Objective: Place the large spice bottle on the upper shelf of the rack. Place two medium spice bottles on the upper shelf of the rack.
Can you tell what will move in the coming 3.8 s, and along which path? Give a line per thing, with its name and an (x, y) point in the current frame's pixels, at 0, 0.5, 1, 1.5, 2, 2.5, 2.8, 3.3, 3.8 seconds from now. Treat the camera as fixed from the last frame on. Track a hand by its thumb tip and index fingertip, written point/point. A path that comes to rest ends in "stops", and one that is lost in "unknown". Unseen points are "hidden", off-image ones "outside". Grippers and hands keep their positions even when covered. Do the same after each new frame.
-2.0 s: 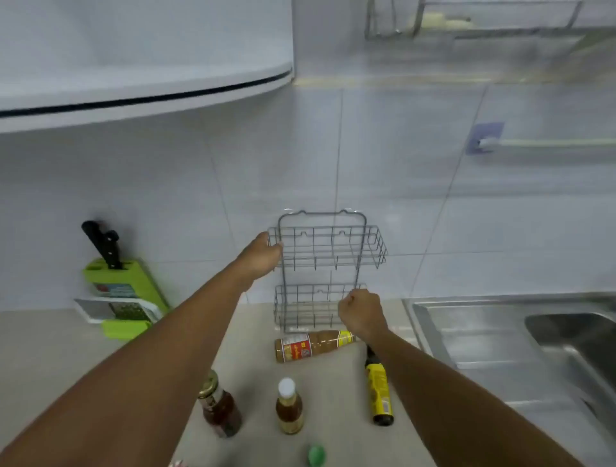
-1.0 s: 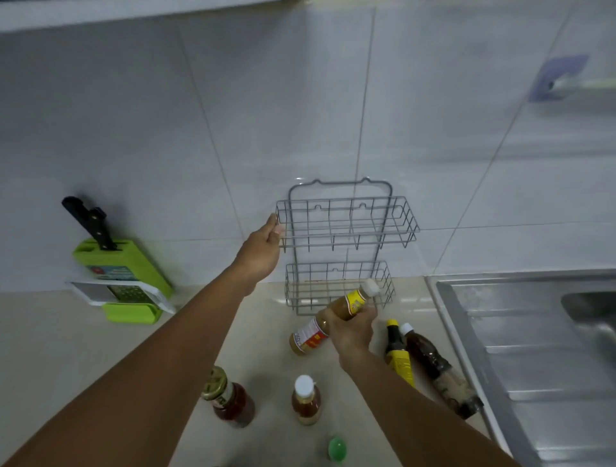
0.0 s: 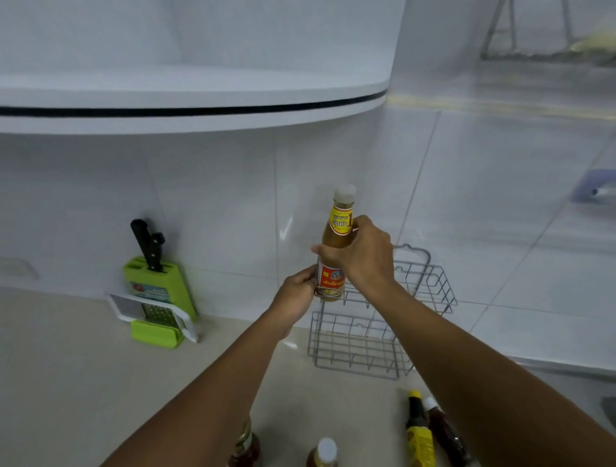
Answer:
dark Maggi bottle with yellow cap: (419, 438) (419, 438) (419, 438) (419, 438) (425, 456) (456, 338) (408, 243) (385, 265) (380, 266)
brown fish sauce bottle with white cap: (448, 435) (448, 435) (448, 435) (479, 465) (468, 462) (528, 336) (475, 243) (417, 266) (406, 266)
left hand: (315, 278)/(323, 266) (313, 281)/(325, 271) (372, 330)/(375, 323) (432, 427)/(415, 411) (447, 462)/(429, 447) (479, 347)/(440, 294) (440, 266)/(409, 220) (402, 286)/(385, 246) (396, 250)/(380, 243)
right hand: (313, 245)/(346, 226) (309, 259)/(341, 245) (392, 286)/(400, 270) (456, 443)/(464, 423) outside/(466, 465) (491, 332)/(497, 314) (444, 262)/(455, 235) (404, 289)/(409, 260) (399, 295)/(399, 265)

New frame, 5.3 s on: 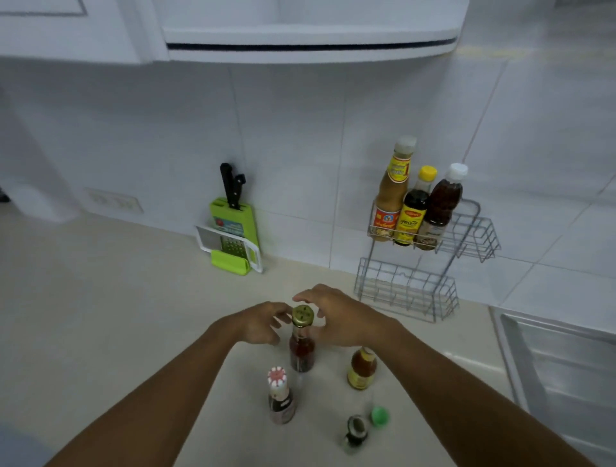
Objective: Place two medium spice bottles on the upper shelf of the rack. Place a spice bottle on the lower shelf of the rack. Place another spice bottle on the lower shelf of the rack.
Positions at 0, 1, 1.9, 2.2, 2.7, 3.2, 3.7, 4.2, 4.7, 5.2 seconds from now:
red sauce bottle with gold cap: (302, 342) (310, 291) (354, 250) (360, 245) (389, 266) (384, 266) (372, 268) stops
left hand: (277, 345)/(293, 319) (306, 318)/(325, 303) (374, 263)/(374, 249) (373, 255)/(374, 231) (375, 296)/(378, 246) (353, 287)/(357, 278) (355, 286)/(367, 280) (359, 286)/(363, 281) (343, 298)/(352, 291) (350, 365)/(354, 343)
right hand: (302, 329)/(294, 298) (341, 262)/(341, 247) (393, 190)/(391, 212) (399, 201)/(395, 225) (383, 267)/(388, 254) (380, 277)/(385, 257) (366, 261)/(374, 249) (367, 267)/(374, 251) (381, 282)/(383, 271) (361, 357)/(360, 339)

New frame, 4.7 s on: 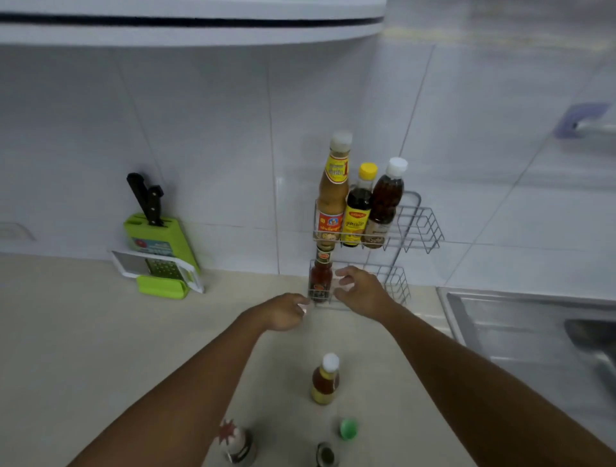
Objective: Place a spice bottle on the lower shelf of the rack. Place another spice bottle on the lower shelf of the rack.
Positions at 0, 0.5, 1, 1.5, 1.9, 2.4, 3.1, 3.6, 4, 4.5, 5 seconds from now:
small chili sauce bottle with white cap and yellow label: (325, 379) (326, 383) (343, 341) (371, 318) (377, 326) (376, 322) (378, 276) (348, 277) (343, 280) stops
left hand: (296, 316)/(306, 304) (312, 393)/(314, 362) (345, 388)/(345, 342) (353, 355)/(355, 311) (363, 354)/(365, 316) (375, 359)/(364, 313) (320, 302)/(310, 277) (318, 301)/(321, 286) (313, 303)/(318, 283) (315, 301)/(310, 288) (328, 355)/(348, 329)
right hand: (334, 291)/(336, 278) (322, 385)/(319, 363) (370, 333)/(376, 326) (419, 294)/(407, 309) (420, 303)/(417, 318) (414, 283)/(409, 307) (369, 278)/(379, 265) (341, 281)/(350, 270) (334, 284)/(344, 274) (347, 294)/(353, 266) (371, 373)/(355, 355)

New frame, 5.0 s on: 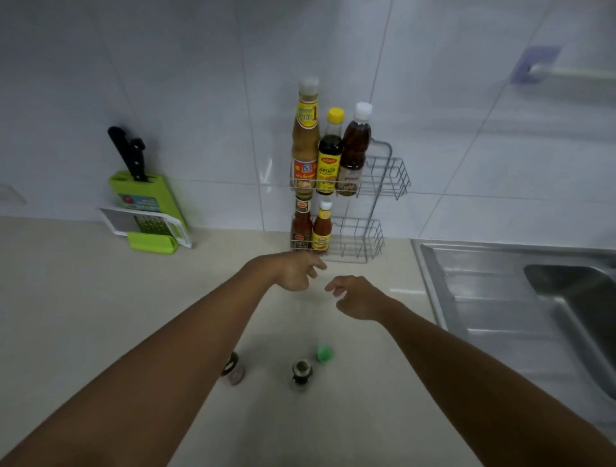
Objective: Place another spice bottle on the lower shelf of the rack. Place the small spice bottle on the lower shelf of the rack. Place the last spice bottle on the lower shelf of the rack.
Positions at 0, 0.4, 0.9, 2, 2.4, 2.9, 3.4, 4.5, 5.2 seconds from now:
small dark bottle with green label: (301, 376) (304, 378) (315, 344) (340, 319) (358, 277) (353, 229) (344, 227) (339, 240) (339, 240)
green bottle cap: (324, 353) (327, 366) (340, 323) (368, 283) (372, 261) (376, 212) (351, 216) (342, 225) (342, 225)
dark sauce bottle with red and white cap: (232, 368) (232, 368) (232, 368) (232, 368) (232, 368) (232, 368) (232, 368) (232, 368) (218, 370)
left hand: (303, 286)/(322, 267) (297, 402)/(309, 358) (329, 360)/(324, 349) (358, 331)/(361, 323) (365, 284)/(359, 261) (332, 258)/(314, 231) (298, 244)/(289, 228) (287, 243)/(279, 229) (210, 403)/(230, 364)
right hand: (343, 304)/(330, 292) (332, 373)/(320, 360) (343, 338)/(334, 314) (367, 261)/(378, 278) (377, 243)/(379, 265) (359, 217)/(361, 216) (340, 227)/(345, 220) (351, 253)/(362, 221) (227, 378)/(205, 341)

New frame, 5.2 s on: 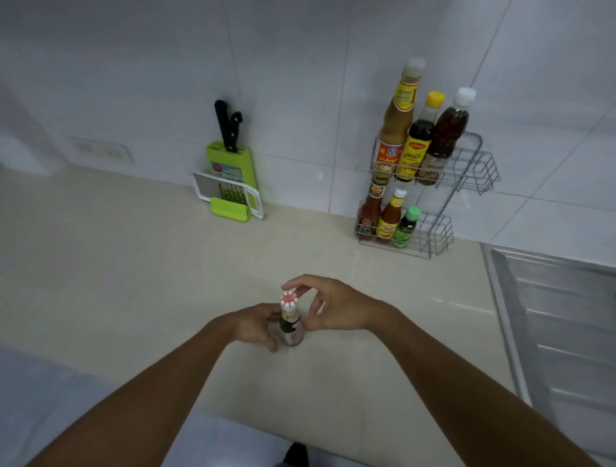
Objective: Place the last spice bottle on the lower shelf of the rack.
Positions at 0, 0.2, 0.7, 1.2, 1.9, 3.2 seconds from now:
dark sauce bottle with red and white cap: (291, 321) (291, 319) (347, 288) (417, 266) (465, 214) (433, 212)
left hand: (276, 351)/(294, 322) (304, 341)/(307, 322) (353, 307)/(356, 298) (415, 295)/(419, 283) (456, 253)/(450, 210) (368, 226)/(371, 211)
right hand: (301, 327)/(285, 292) (289, 311)/(281, 295) (381, 243)/(378, 237) (461, 226)/(451, 235) (445, 226)/(445, 214) (423, 226)/(431, 214)

